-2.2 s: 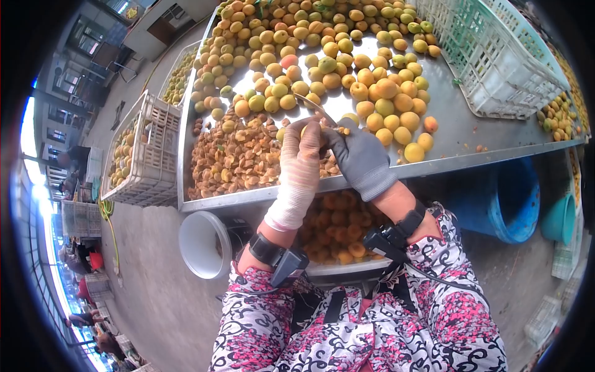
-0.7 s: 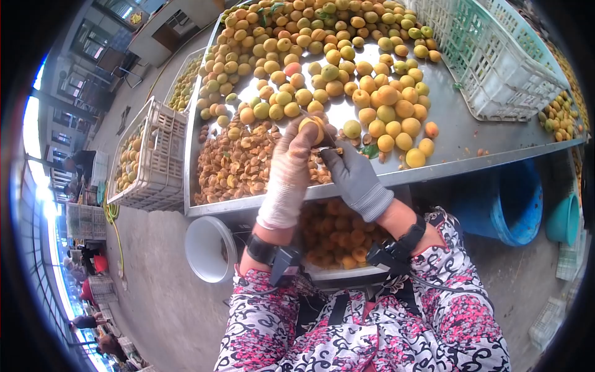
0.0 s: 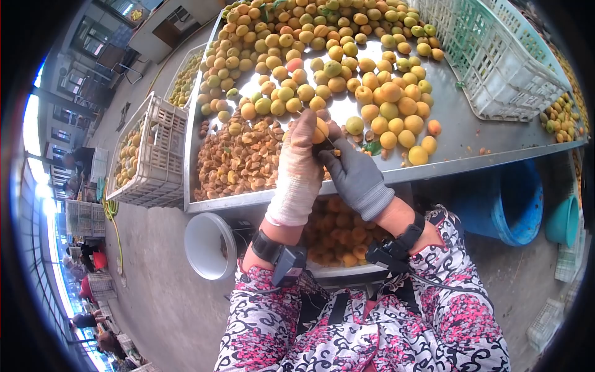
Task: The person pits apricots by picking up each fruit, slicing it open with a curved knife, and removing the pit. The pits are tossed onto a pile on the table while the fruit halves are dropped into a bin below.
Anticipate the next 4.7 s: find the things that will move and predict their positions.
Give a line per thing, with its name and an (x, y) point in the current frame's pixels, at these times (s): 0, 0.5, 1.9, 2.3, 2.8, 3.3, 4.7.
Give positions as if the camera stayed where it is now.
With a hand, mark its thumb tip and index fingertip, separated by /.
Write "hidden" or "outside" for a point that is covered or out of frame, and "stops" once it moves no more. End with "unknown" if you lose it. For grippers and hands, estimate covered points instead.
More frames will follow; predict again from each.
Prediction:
curved knife with red handle: (332, 146) (333, 144) (389, 115) (412, 100) (421, 105) (407, 113) (480, 150)
yellow-orange apricot: (318, 130) (321, 132) (314, 161) (356, 172) (357, 177) (347, 164) hidden
left hand: (303, 115)/(320, 112) (311, 137)/(324, 115) (313, 141)/(329, 139) (355, 149)/(368, 156) (354, 151)/(367, 169) (349, 142)/(361, 144) (337, 208)/(333, 197)
right hand: (323, 154)/(329, 143) (329, 150)/(329, 154) (364, 129)/(358, 128) (385, 98)/(380, 103) (391, 97)/(386, 110) (360, 119)/(359, 113) (466, 145)/(459, 151)

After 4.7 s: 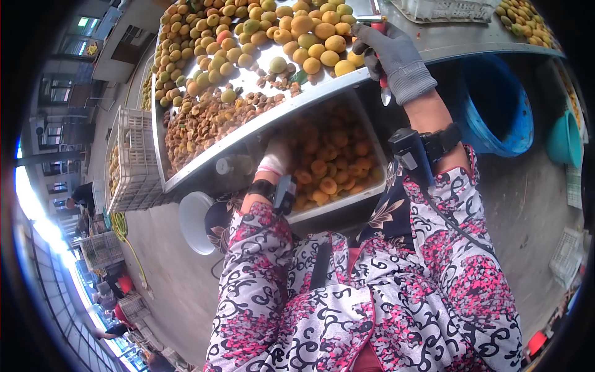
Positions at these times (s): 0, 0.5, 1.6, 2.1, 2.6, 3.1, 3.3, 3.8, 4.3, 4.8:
curved knife with red handle: (378, 26) (365, 24) (352, 26) (348, 21) (356, 17) outside outside (280, 20) (241, 72) (244, 77)
orange apricot with red blush: (302, 24) (302, 24) (302, 24) (302, 24) (302, 24) (302, 24) (300, 24) (247, 68) (222, 76) (224, 73)
left hand: (295, 150)/(290, 141) (325, 177)/(328, 155) (363, 173)/(351, 160) (336, 137)/(334, 120) (326, 154)/(321, 135) (269, 58)/(260, 45) (297, 28)/(280, 12) (238, 67)/(249, 53) (200, 78)/(219, 58) (205, 70)/(223, 57)
right hand: (352, 25)/(358, 37) (338, 28)/(343, 37) (351, 54)/(340, 40) (321, 26)/(330, 36) (344, 8)/(338, 22) outside/(326, 2) outside/(326, 3) (278, 25)/(276, 42) (236, 80)/(246, 78) (236, 86)/(244, 81)

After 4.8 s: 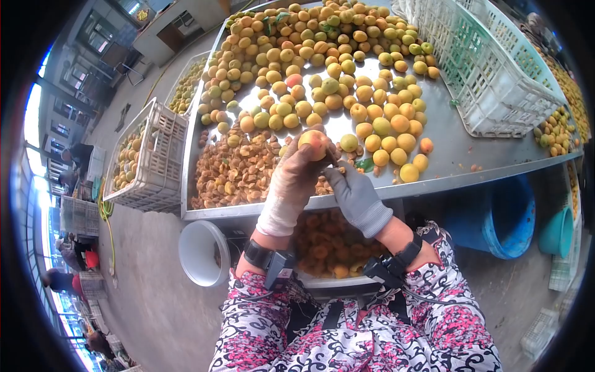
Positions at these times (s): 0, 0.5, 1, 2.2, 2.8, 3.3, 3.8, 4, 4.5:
curved knife with red handle: (335, 162) (341, 153) (339, 159) (342, 255) (421, 144) (415, 116) (409, 117) (417, 107) (362, 138)
orange apricot with red blush: (312, 144) (320, 134) (320, 139) (326, 245) (320, 199) (349, 169) (347, 174) (345, 165) (319, 161)
left hand: (309, 145)/(321, 129) (318, 136)/(331, 131) (306, 130)/(325, 133) (318, 263)/(337, 245) (310, 192)/(336, 182) (345, 145)/(360, 147) (345, 156)/(356, 152) (342, 141)/(354, 147) (319, 135)/(328, 135)
right hand: (328, 171)/(329, 162) (334, 163)/(334, 160) (330, 167)/(332, 156) (341, 263)/(351, 253) (403, 135)/(393, 146) (387, 107)/(381, 116) (390, 105)/(384, 135) (390, 96)/(385, 103) (350, 141)/(355, 129)

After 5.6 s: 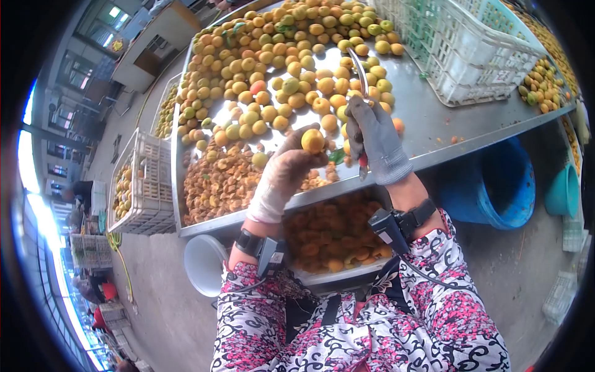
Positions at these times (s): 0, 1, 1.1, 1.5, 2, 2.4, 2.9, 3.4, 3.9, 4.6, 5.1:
curved knife with red handle: (365, 100) (295, 156) (294, 155) (297, 152) (293, 155) (292, 150) (307, 143) (310, 137) (304, 144) (357, 108) (353, 114)
yellow apricot: (312, 140) (257, 145) (259, 143) (262, 142) (260, 143) (264, 156) (268, 154) (277, 157) (273, 164) (314, 169) (314, 170)
left hand: (311, 150)/(318, 128) (260, 145)/(272, 125) (261, 141)/(273, 123) (271, 144)/(278, 129) (255, 136)/(272, 132) (264, 147)/(277, 140) (266, 156)/(279, 143) (291, 183)/(291, 152) (277, 160)/(289, 146) (312, 157)/(325, 156) (315, 160)/(328, 157)
right hand: (352, 98)/(348, 113) (284, 166)/(292, 159) (285, 166)/(293, 159) (288, 162)/(292, 156) (285, 165)/(291, 156) (287, 159)/(289, 165) (286, 162)/(300, 149) (289, 152)/(296, 152) (288, 157)/(293, 159) (324, 106)/(321, 111) (314, 115)/(318, 111)

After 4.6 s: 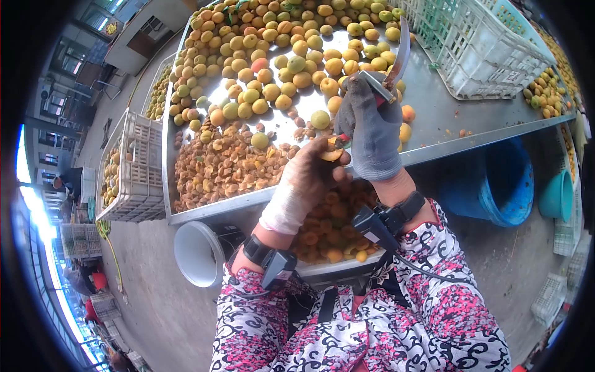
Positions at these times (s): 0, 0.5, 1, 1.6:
curved knife with red handle: (387, 86) (381, 92) (373, 95) (349, 80)
yellow apricot: (332, 151) (333, 151) (323, 147) (260, 147)
left hand: (324, 138)/(338, 138) (328, 141)/(341, 140) (315, 133)/(323, 140) (271, 149)/(268, 138)
right hand: (351, 80)/(344, 86) (338, 89)/(340, 86) (368, 77)/(361, 92) (333, 79)/(327, 77)

